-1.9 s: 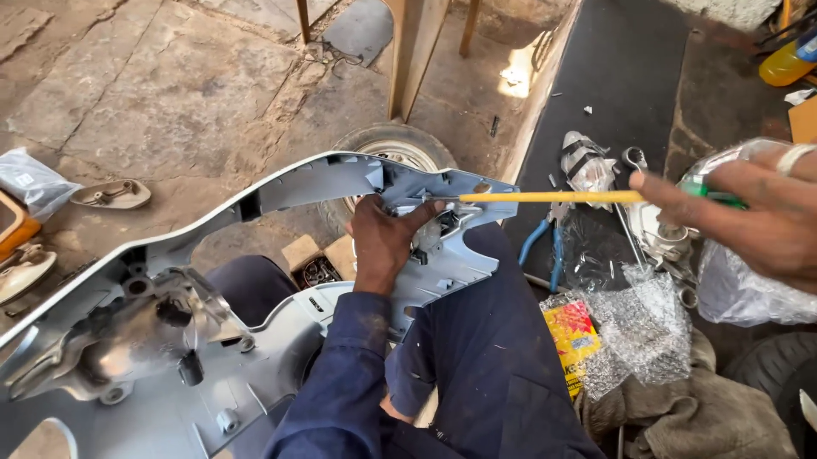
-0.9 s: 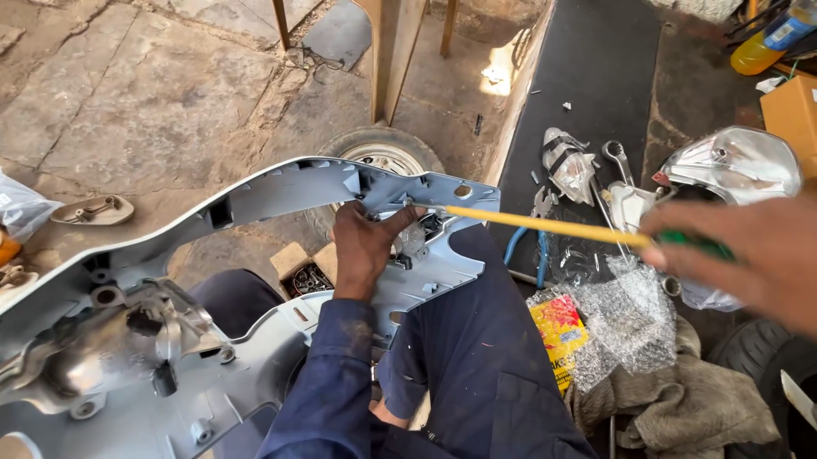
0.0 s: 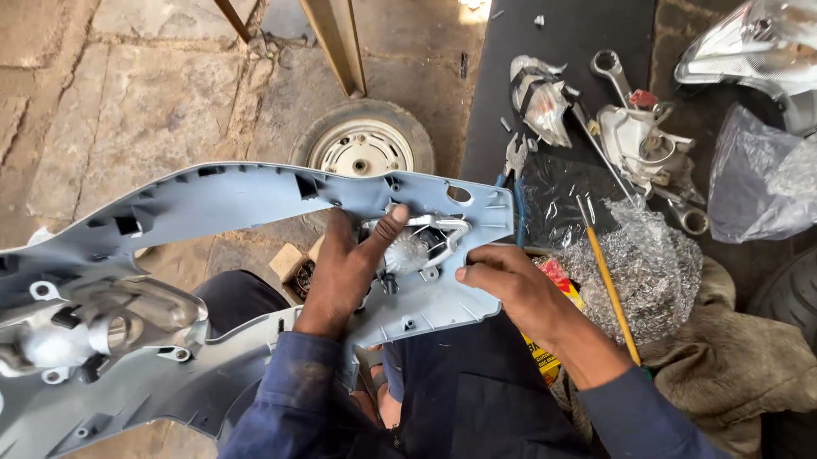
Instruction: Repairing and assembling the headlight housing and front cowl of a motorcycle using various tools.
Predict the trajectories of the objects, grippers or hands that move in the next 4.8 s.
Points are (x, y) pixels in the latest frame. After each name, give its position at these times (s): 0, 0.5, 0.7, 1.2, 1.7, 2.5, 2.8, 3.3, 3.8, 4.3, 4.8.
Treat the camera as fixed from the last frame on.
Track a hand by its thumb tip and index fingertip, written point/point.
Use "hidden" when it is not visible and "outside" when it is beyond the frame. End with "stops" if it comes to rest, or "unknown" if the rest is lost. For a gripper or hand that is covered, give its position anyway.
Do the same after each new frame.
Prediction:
white scooter headlight cowl: (236, 338) (252, 323) (258, 312) (264, 311) (254, 312) (212, 214) (260, 241) (230, 234) (203, 237) (295, 279) (287, 236)
left hand: (403, 213)/(381, 211) (436, 281)/(346, 207) (438, 280)/(351, 206) (439, 284)/(358, 204) (439, 283)/(359, 207) (201, 280)/(257, 191) (220, 297)/(296, 243) outside/(98, 289) (13, 353)/(81, 330) (53, 286)/(103, 275) (76, 273)/(128, 263)
right hand: (467, 274)/(465, 281) (463, 272)/(464, 287) (463, 273)/(463, 288) (467, 270)/(471, 245) (463, 241)/(471, 230) (399, 306)/(412, 228) (357, 352)/(370, 233) (275, 336)/(286, 286) (227, 389)/(232, 339) outside/(123, 386) (142, 445)/(134, 356)

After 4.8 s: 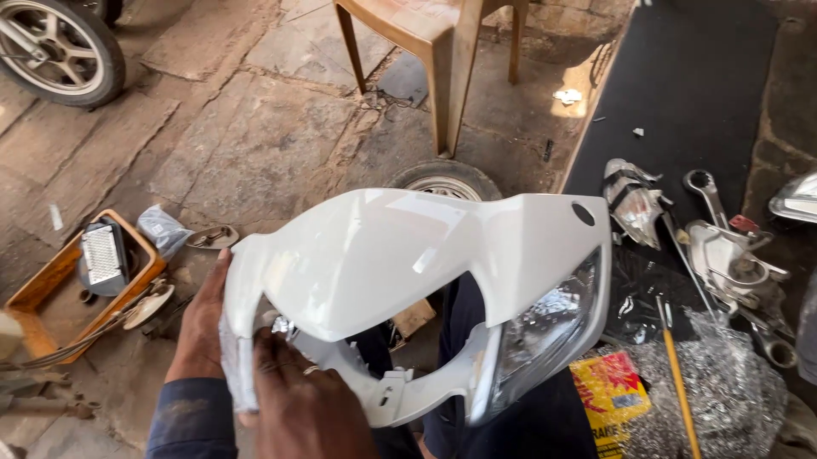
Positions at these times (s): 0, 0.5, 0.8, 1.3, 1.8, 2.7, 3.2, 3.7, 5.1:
white scooter headlight cowl: (396, 261) (336, 242) (344, 241) (351, 243) (349, 241) (337, 235) (364, 214) (381, 271) (387, 231)
left hand: (229, 254)/(259, 256) (226, 294)/(214, 288) (240, 295)/(215, 288) (243, 297)/(215, 284) (237, 298)/(211, 286) (217, 300)/(227, 308) (242, 287)/(262, 288) (209, 240)/(240, 245) (488, 349)/(472, 289)
right hand: (260, 409)/(269, 332) (418, 316)/(409, 278) (436, 317)/(427, 281) (444, 323)/(434, 288) (444, 324)/(433, 292) (387, 332)/(406, 290) (364, 334)/(394, 301) (594, 285)/(595, 271) (559, 247)/(568, 237)

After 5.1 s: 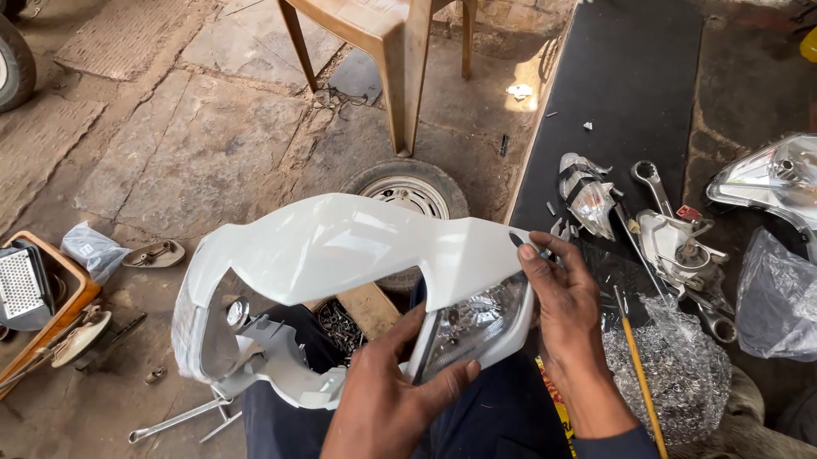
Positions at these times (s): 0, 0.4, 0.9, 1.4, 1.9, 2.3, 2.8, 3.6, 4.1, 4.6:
white scooter headlight cowl: (351, 249) (355, 243) (346, 250) (377, 248) (365, 247) (344, 259) (333, 269) (319, 277) (323, 273) (339, 266)
clear protective lens film: hidden hidden hidden (66, 457) outside outside outside outside outside (298, 441)
left hand: (469, 373)/(446, 306) (479, 331)/(447, 303) (492, 303)/(450, 281) (346, 406)/(327, 384) (203, 342)/(226, 332) (227, 337)/(228, 309) (227, 340)/(264, 335) (213, 337)/(246, 366) (217, 343)/(256, 344) (222, 340)/(265, 329)
right hand: (528, 253)/(535, 241) (518, 254)/(520, 243) (524, 242)/(526, 223) (495, 227)/(499, 186) (500, 199)/(478, 189) (432, 370)/(437, 316) (350, 337)/(348, 337) outside outside (412, 394)/(442, 352)

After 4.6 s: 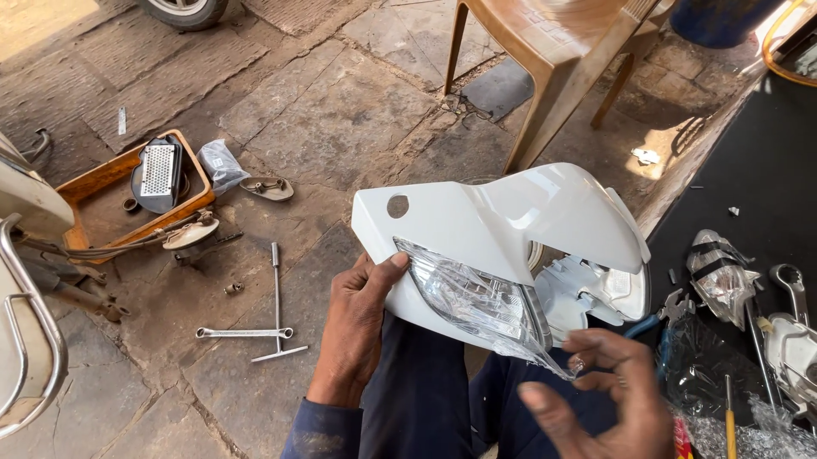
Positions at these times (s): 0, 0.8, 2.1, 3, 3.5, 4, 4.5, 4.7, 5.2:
white scooter headlight cowl: (511, 236) (507, 231) (514, 235) (533, 203) (527, 206) (510, 203) (514, 202) (526, 208) (519, 228)
clear protective lens film: (517, 344) (418, 360) (371, 279) (421, 257) (467, 273) (439, 267) (455, 266) (457, 280) (413, 297)
left hand: (398, 259)/(417, 267) (392, 256)/(410, 258) (331, 227)/(358, 230) (362, 217)/(380, 230) (367, 223)/(390, 240) (366, 217)/(390, 241) (369, 219)/(393, 238) (368, 230)/(394, 242) (351, 249)/(373, 253)
right hand: (545, 369)/(575, 345) (380, 409)/(397, 398) (673, 323)/(653, 302) (696, 296)/(705, 299) (498, 266)/(495, 266) (490, 240)/(482, 244) (509, 256)/(513, 266) (511, 307)/(519, 312) (718, 292)/(681, 273)

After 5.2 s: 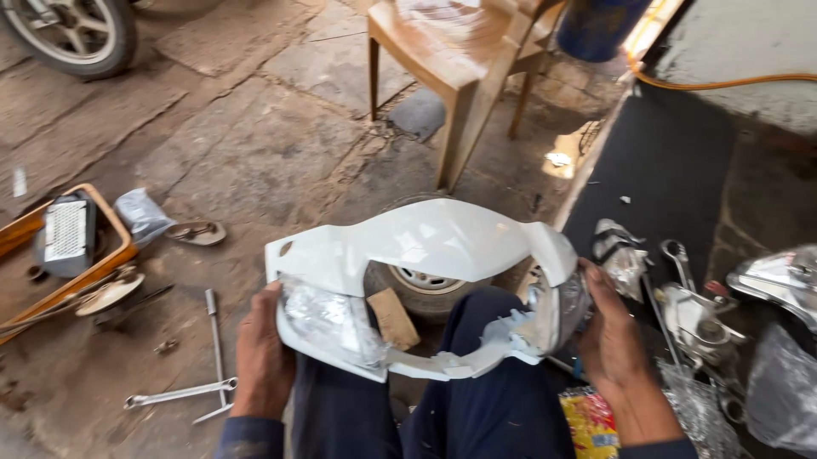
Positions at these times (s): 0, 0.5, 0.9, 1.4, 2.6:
white scooter headlight cowl: (428, 242) (427, 230) (434, 238) (463, 320) (524, 307)
clear protective lens film: (332, 325) (336, 319) (316, 310) hidden hidden
left hand: (270, 288)/(297, 287) (316, 272)/(290, 251) (353, 347)/(320, 296) (223, 288)/(281, 278) (390, 446)/(395, 373)
right hand: (596, 272)/(573, 259) (574, 274)/(567, 260) (572, 272)/(567, 262) (647, 295)/(610, 252) (539, 336)/(583, 301)

